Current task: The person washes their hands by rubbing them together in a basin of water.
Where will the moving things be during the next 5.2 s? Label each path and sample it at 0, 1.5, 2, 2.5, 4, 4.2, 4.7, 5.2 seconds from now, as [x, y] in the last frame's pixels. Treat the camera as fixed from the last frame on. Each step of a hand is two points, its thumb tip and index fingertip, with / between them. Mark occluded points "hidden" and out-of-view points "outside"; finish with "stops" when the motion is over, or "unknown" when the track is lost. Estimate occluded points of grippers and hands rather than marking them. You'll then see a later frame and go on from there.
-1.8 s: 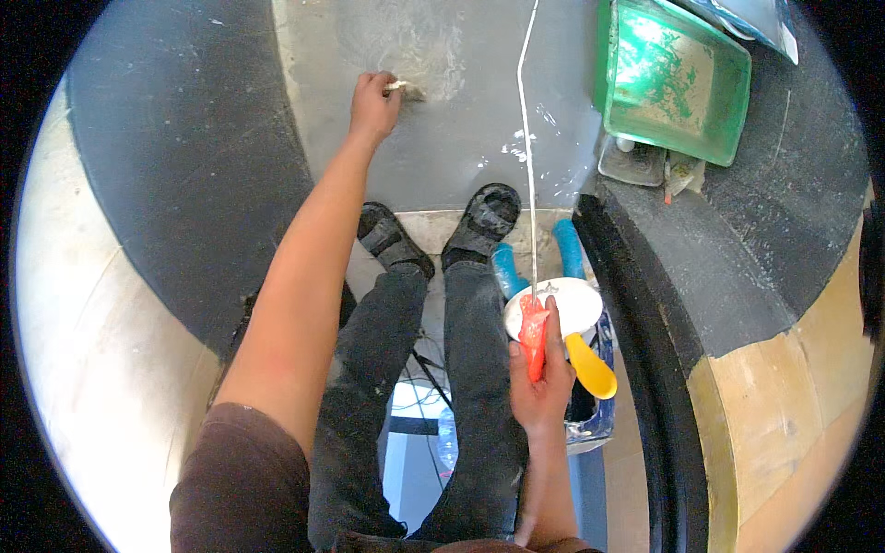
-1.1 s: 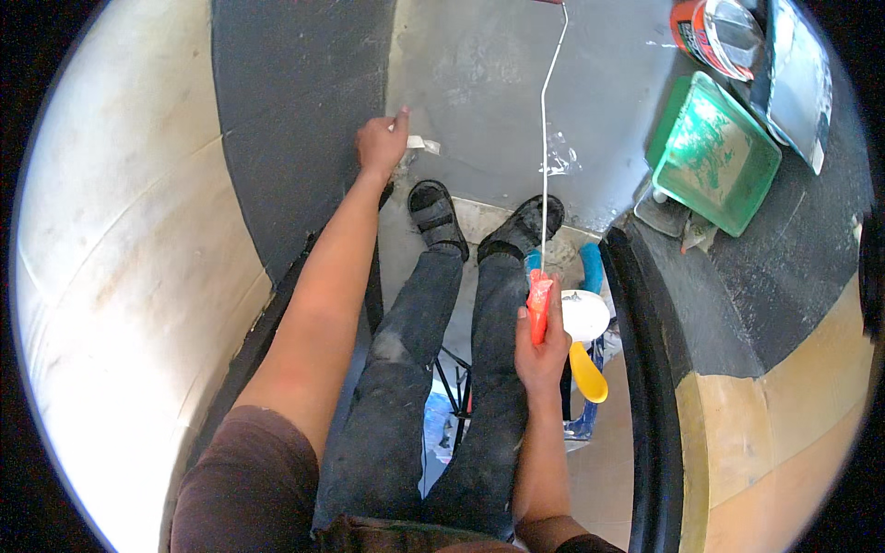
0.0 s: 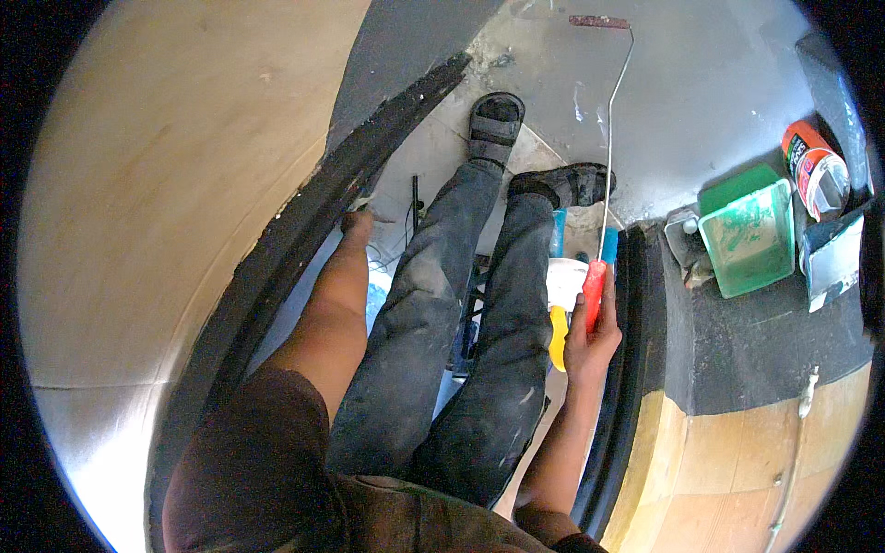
long paint roller with orange handle: [596, 276] [645, 200] hidden [596, 331] [567, 173] [689, 44] [778, 124] [602, 203]
left hand: [369, 206]/[359, 207] [496, 167]/[493, 165] [504, 176]/[504, 174] [519, 236]/[518, 231] [504, 160]/[508, 159] [520, 162]/[524, 163] [524, 160]/[529, 158] [520, 153]/[524, 154]
right hand: [588, 299]/[608, 271] [635, 208]/[653, 199] [816, 75]/[809, 73] [584, 341]/[604, 329] [554, 179]/[585, 170] [675, 45]/[702, 52] [765, 138]/[786, 135] [592, 210]/[608, 203]

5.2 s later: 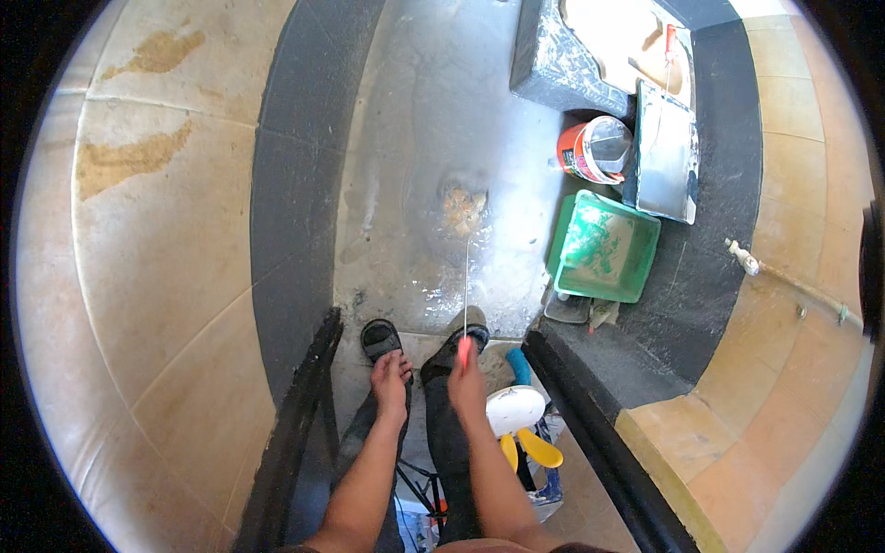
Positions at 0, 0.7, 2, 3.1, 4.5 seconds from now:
long paint roller with orange handle: [465, 346] [480, 205] [434, 72] [507, 182] [479, 375]
left hand: [395, 355]/[400, 353] [377, 358]/[383, 359] [354, 342]/[376, 340] [384, 339]/[405, 344] [368, 349]/[389, 349]
right hand: [459, 356]/[471, 341] [470, 219]/[494, 203] [425, 67]/[419, 85] [500, 185]/[510, 196] [474, 391]/[486, 373]

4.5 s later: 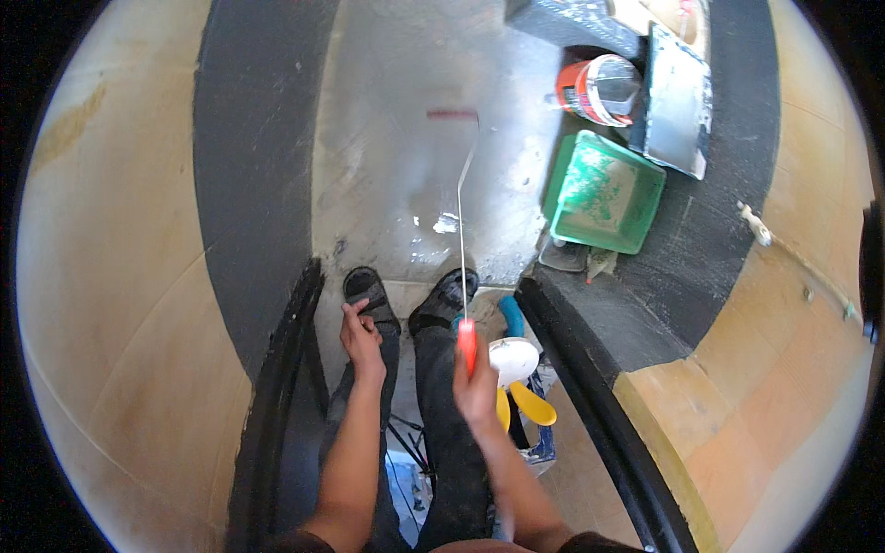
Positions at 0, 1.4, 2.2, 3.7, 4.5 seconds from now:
long paint roller with orange handle: [467, 332] [429, 361] [465, 82] [415, 292] [483, 219]
left hand: [346, 305]/[369, 303] [327, 300]/[354, 295] stops
right hand: [462, 350]/[475, 329] [425, 375]/[438, 356] [453, 105]/[467, 96] [410, 302]/[426, 279] [475, 240]/[485, 224]

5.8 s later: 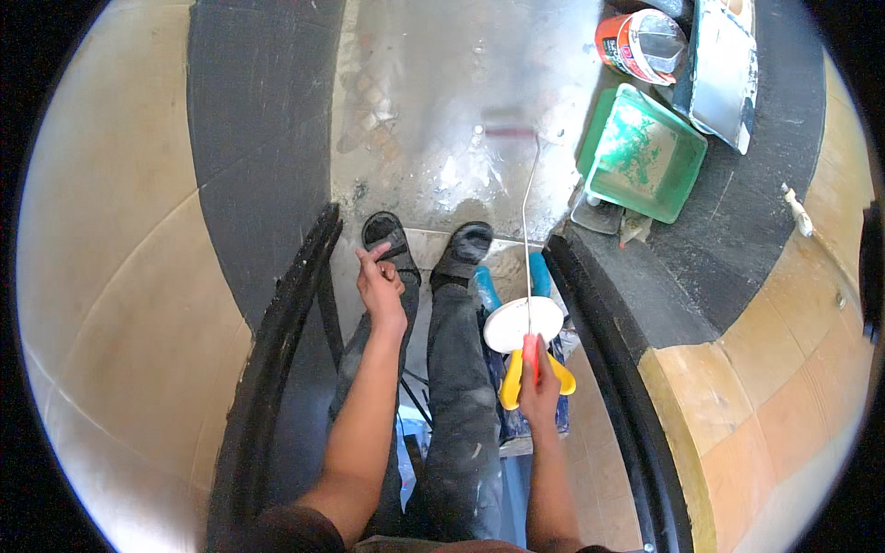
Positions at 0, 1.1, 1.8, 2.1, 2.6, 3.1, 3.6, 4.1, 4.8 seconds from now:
long paint roller with orange handle: [531, 344] [501, 203] [501, 223] [528, 361] [522, 342] outside [504, 305] [474, 135] [465, 272]
left hand: [359, 251]/[389, 249] [353, 254]/[383, 249] [367, 249]/[397, 247] [368, 253]/[398, 251] [363, 255]/[394, 253] [348, 251]/[379, 247] [353, 257]/[384, 254] [342, 256]/[373, 252] [340, 255]/[372, 248]
right hand: [527, 351]/[540, 326] [493, 205]/[499, 197] [496, 227]/[492, 229] [525, 358]/[527, 359] [518, 334]/[522, 340] outside [496, 307]/[504, 303] [464, 128]/[459, 155] [459, 270]/[461, 272]

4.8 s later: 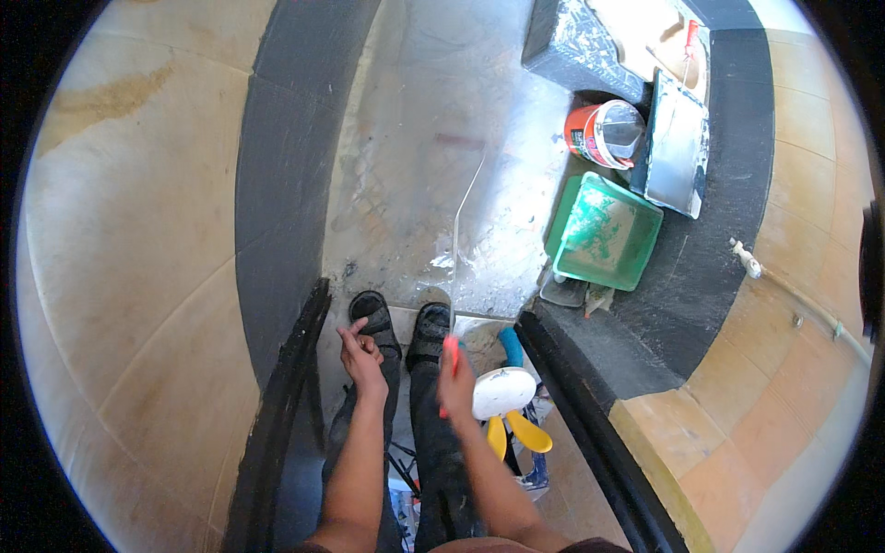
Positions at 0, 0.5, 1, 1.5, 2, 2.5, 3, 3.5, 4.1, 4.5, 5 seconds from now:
long paint roller with orange handle: [451, 346] [449, 136] [488, 229] [448, 225] [483, 137] [400, 331] [487, 58] [561, 320] [480, 372] [482, 93] [475, 294]
left hand: [339, 327]/[366, 323] [327, 321]/[356, 315] [334, 321]/[364, 316] [336, 320]/[365, 316] [335, 319]/[364, 314] [317, 326]/[347, 318] [303, 315]/[335, 309] [324, 315]/[354, 310] stops
right hand: [447, 344]/[446, 346] [440, 131]/[425, 159] [481, 229]/[475, 239] [450, 220]/[443, 241] [486, 140]/[470, 165] [397, 323]/[395, 337] [491, 48]/[472, 71] [562, 316]/[554, 323] [483, 366]/[476, 375] [475, 95]/[459, 109] [469, 293]/[465, 304]

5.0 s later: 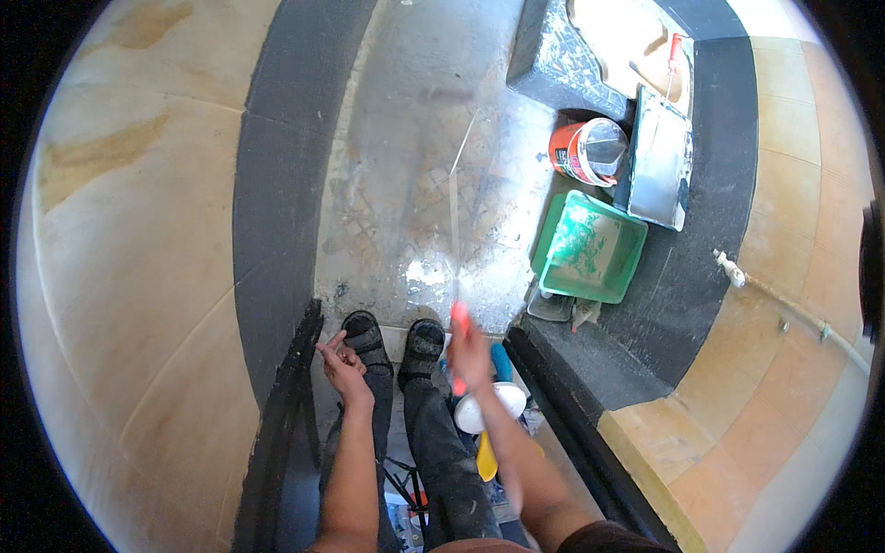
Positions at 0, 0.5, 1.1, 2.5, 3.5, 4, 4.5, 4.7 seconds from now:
long paint roller with orange handle: [459, 315] [386, 150] [471, 345] [414, 339] stops
left hand: [317, 343]/[344, 334] [286, 336]/[315, 321] [303, 338]/[332, 328] [418, 337]/[429, 339] [413, 330]/[430, 337] [406, 335]/[425, 340] [410, 337]/[424, 341] [427, 348]/[425, 341]
right hand: [454, 314]/[450, 325] [399, 141]/[381, 163] [466, 343]/[456, 355] [664, 266]/[645, 275] [720, 252]/[721, 263] [717, 265]/[730, 258] [716, 274]/[730, 254] [674, 236]/[692, 228]

